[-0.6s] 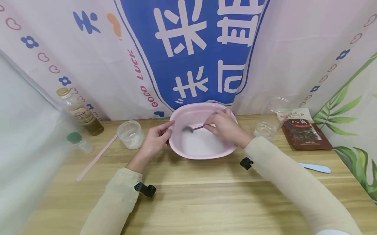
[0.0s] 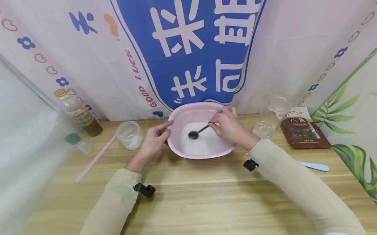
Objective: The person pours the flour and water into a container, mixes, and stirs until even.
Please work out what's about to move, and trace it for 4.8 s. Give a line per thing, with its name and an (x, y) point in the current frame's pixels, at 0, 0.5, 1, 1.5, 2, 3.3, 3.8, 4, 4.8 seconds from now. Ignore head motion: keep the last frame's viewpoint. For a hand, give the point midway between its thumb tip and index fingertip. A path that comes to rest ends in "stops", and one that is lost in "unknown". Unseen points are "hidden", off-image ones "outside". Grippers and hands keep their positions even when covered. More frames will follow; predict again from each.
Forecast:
dark brown spoon: (203, 129) (221, 128) (200, 143) (220, 124) (211, 139) (222, 142) (205, 135) (213, 125) (198, 139)
right hand: (204, 126) (222, 125) (204, 139) (220, 123) (213, 137) (223, 136) (206, 135) (210, 126) (199, 136)

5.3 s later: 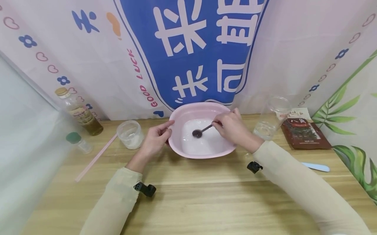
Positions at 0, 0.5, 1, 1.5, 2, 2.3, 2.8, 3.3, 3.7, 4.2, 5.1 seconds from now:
dark brown spoon: (207, 128) (221, 126) (199, 140) (216, 123) (215, 136) (205, 145) (226, 132) (228, 137) (216, 143) (230, 137) (217, 123)
right hand: (208, 125) (220, 124) (201, 137) (215, 122) (218, 133) (210, 140) (228, 130) (227, 134) (217, 139) (229, 133) (212, 123)

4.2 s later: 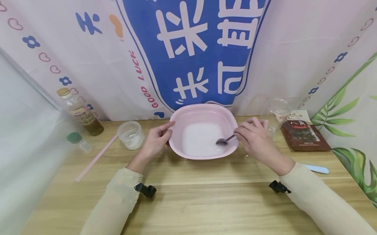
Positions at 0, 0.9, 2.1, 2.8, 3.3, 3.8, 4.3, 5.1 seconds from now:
dark brown spoon: (230, 138) (217, 124) (225, 125) (211, 143) (198, 139) (219, 125) (208, 142) (217, 140)
right hand: (229, 134) (212, 124) (222, 124) (211, 139) (199, 135) (219, 124) (212, 137) (219, 136)

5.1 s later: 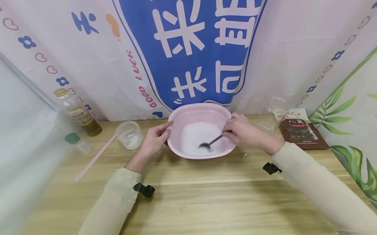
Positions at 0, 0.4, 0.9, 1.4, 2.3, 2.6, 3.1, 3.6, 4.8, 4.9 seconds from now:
dark brown spoon: (215, 140) (207, 130) (209, 130) (209, 140) (201, 140) (210, 137) (216, 134) (228, 135) (253, 136) (258, 139)
right hand: (218, 135) (211, 127) (211, 129) (212, 137) (205, 138) (213, 137) (221, 137) (232, 140) (264, 143) (270, 147)

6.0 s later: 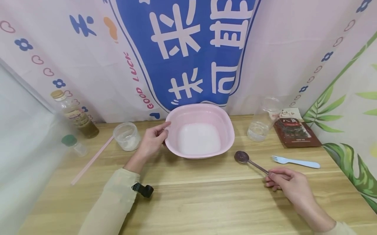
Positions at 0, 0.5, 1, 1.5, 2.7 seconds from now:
right hand: (262, 172) (258, 173) (258, 174) (257, 175) (245, 143)

